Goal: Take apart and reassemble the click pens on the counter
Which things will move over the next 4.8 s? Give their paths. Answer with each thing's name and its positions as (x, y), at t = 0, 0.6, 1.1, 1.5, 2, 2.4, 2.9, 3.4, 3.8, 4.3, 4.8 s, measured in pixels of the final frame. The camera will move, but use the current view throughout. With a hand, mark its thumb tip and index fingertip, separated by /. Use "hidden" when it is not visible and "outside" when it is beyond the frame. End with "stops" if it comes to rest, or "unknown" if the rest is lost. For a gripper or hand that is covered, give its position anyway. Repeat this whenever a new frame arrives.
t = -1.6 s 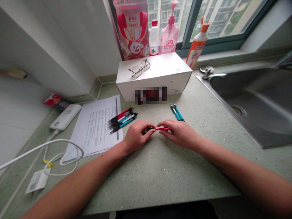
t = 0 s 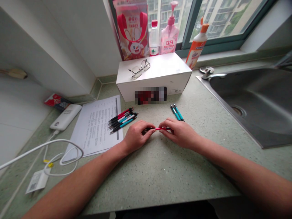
red click pen: (158, 129) (158, 129) (158, 129) (158, 128) (158, 128) (158, 124) (158, 124) (157, 124) (158, 124) (176, 116) (183, 116)
right hand: (161, 130)/(160, 129) (161, 130)/(160, 129) (161, 130)/(161, 129) (161, 130)/(160, 130) (161, 130)/(160, 127) (165, 120)/(162, 112) (166, 120)/(162, 107) (164, 122)/(162, 106) (163, 123)/(163, 106) (175, 110)/(169, 110) (182, 109)/(183, 106)

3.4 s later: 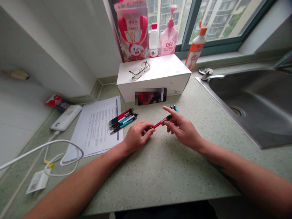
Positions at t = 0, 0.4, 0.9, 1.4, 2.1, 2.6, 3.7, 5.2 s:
red click pen: (157, 125) (158, 124) (175, 117) (183, 116) (181, 115) stops
teal click pen barrel: (127, 123) (127, 123) (127, 123) (127, 123) (127, 123) (118, 128) hidden (150, 124)
black pen grip section: (115, 130) (115, 130) (115, 130) (115, 130) (115, 130) (113, 133) hidden (143, 125)
left hand: (154, 130)/(154, 128) (154, 130)/(154, 128) (155, 130)/(155, 127) (154, 130)/(154, 127) (152, 129)/(154, 128) (140, 120)/(142, 119) (148, 128)/(148, 127) (143, 120)/(146, 125)
right hand: (164, 122)/(162, 107) (163, 124)/(163, 106) (174, 111)/(169, 111) (182, 110)/(182, 107) (152, 121)/(150, 115) (147, 115)/(148, 103) (148, 130)/(146, 129) (154, 123)/(151, 122)

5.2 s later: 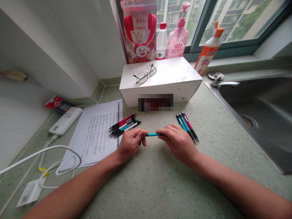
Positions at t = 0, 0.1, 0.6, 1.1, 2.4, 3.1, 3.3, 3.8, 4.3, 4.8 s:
teal click pen barrel: (154, 134) (154, 134) (156, 135) (156, 136) (156, 134) (157, 133) (164, 129) (168, 123) (166, 129) (160, 131)
black pen grip section: (146, 135) (145, 135) (148, 135) (148, 136) (149, 134) (148, 133) (146, 131) (146, 131) (146, 131) (143, 128)
left hand: (146, 131)/(150, 136) (147, 131)/(150, 136) (149, 133)/(150, 134) (150, 134)/(151, 135) (152, 137)/(155, 135) (149, 135)/(153, 134) (146, 133)/(150, 132) (146, 132)/(150, 131) (147, 132)/(150, 131) (144, 130)/(147, 128)
right hand: (159, 136)/(156, 134) (158, 137)/(155, 134) (157, 137)/(156, 134) (156, 138)/(154, 134) (158, 137)/(156, 136) (160, 135)/(158, 133) (165, 130)/(162, 130) (174, 124)/(167, 121) (171, 131)/(163, 129) (165, 131)/(159, 128)

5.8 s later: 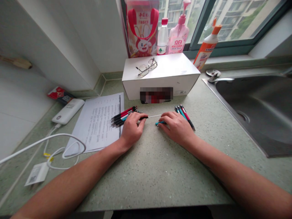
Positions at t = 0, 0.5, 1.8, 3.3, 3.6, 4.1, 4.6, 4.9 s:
black pen grip section: (143, 118) (150, 123) (148, 126) (151, 127) (155, 125) stops
thin white ink refill: (155, 116) (157, 123) (158, 134) stops
left hand: (145, 119)/(148, 118) (151, 124)/(155, 122) (153, 127)/(154, 127) (156, 130)/(156, 126) (153, 126)/(153, 124) (152, 125)/(152, 124) (153, 126)/(153, 126) (153, 127)/(153, 127)
right hand: (160, 123)/(160, 123) (161, 123)/(159, 123) (166, 129)/(165, 131) (159, 127)/(162, 133) (160, 124)/(163, 133) (159, 126)/(157, 126) (158, 127)/(158, 127) (159, 124)/(161, 133)

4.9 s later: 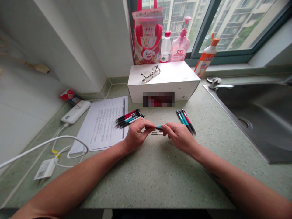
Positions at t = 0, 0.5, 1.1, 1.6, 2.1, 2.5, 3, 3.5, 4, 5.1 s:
black pen grip section: (156, 127) (159, 128) (158, 128) (159, 137) (159, 137) (133, 156) (147, 145) (159, 134) (162, 133) (165, 132)
left hand: (155, 129)/(155, 129) (155, 128)/(155, 128) (155, 128)/(155, 128) (153, 127)/(153, 127) (150, 127)/(151, 128) (149, 125)/(151, 125) (148, 124)/(149, 125) (150, 125)/(151, 126) (152, 126)/(153, 126) (158, 132)/(159, 131)
right hand: (161, 126)/(163, 135) (161, 126)/(162, 133) (160, 128)/(158, 131) (161, 128)/(160, 127) (148, 157)/(143, 149) (141, 170)/(132, 164) (140, 150)/(139, 153) (161, 136)/(157, 134) (164, 135)/(160, 133) (163, 135)/(162, 131)

